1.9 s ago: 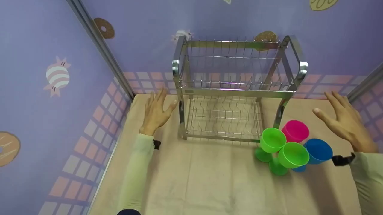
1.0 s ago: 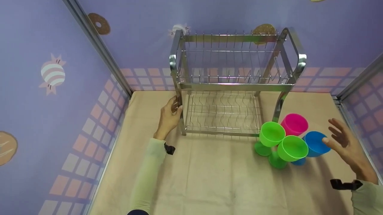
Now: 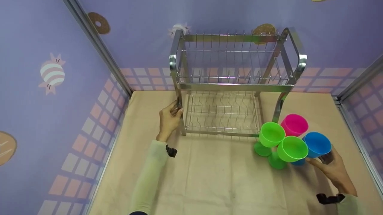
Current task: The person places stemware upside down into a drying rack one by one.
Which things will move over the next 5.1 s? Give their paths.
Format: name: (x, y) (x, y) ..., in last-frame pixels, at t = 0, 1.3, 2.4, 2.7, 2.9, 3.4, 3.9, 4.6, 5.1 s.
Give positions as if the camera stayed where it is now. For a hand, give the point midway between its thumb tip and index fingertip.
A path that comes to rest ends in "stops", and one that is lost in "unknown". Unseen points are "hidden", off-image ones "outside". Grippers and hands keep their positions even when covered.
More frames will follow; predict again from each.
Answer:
blue plastic goblet: (314, 148) (322, 146) (318, 132) (299, 131) (292, 131) (279, 130) (266, 132) (254, 134) (249, 135)
left hand: (179, 103) (179, 103) (177, 104) (185, 107) (190, 112) (205, 121) (219, 128) (231, 132) (233, 132)
right hand: (309, 146) (318, 146) (316, 132) (298, 130) (289, 130) (275, 129) (260, 133) (248, 135) (242, 135)

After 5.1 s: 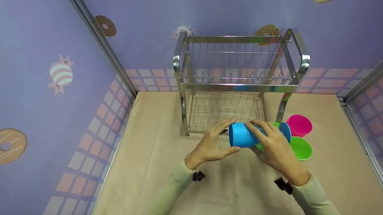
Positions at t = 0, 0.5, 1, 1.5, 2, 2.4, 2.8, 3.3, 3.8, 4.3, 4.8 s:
blue plastic goblet: (251, 135) (249, 135) (244, 130) (243, 125) (247, 127) (247, 126) (250, 123) (256, 113) (266, 85) (277, 48) (275, 38)
left hand: (236, 132) (236, 133) (227, 128) (224, 124) (229, 125) (229, 124) (222, 119) (189, 109) (181, 106) (183, 104) (184, 105)
right hand: (244, 135) (243, 135) (244, 137) (242, 136) (250, 123) (248, 122) (251, 118) (256, 108) (265, 82) (275, 45) (273, 30)

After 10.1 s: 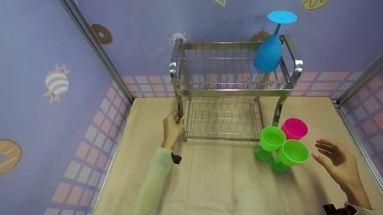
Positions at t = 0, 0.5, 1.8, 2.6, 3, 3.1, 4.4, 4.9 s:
green plastic goblet: (290, 156) (290, 156) (290, 156) (302, 159) (307, 157) (307, 155) (270, 137) (256, 138)
left hand: (181, 113) (182, 113) (182, 114) (182, 113) (179, 113) (179, 113) (218, 130) (230, 133)
right hand: (314, 145) (307, 153) (286, 155) (297, 157) (305, 156) (305, 155) (269, 136) (254, 136)

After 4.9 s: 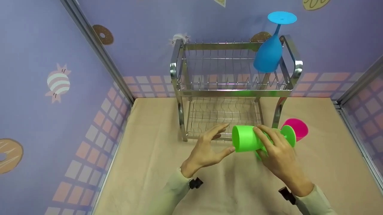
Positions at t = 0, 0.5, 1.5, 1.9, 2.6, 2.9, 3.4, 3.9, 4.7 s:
green plastic goblet: (256, 138) (253, 139) (245, 137) (243, 134) (246, 134) (247, 133) (251, 130) (260, 105) (253, 52)
left hand: (230, 134) (234, 135) (224, 133) (222, 131) (224, 132) (226, 131) (225, 129) (200, 123) (178, 117)
right hand: (254, 137) (251, 137) (251, 141) (250, 143) (249, 132) (248, 130) (251, 127) (260, 100) (249, 47)

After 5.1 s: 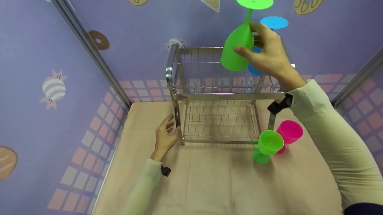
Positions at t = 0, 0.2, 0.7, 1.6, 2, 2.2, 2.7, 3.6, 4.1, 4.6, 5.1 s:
green plastic goblet: (241, 41) (240, 39) (238, 42) (237, 52) stops
right hand: (236, 35) (236, 32) (236, 35) (234, 46) (235, 46) (234, 47) (236, 46) (270, 72) (280, 104) (281, 124) (282, 140)

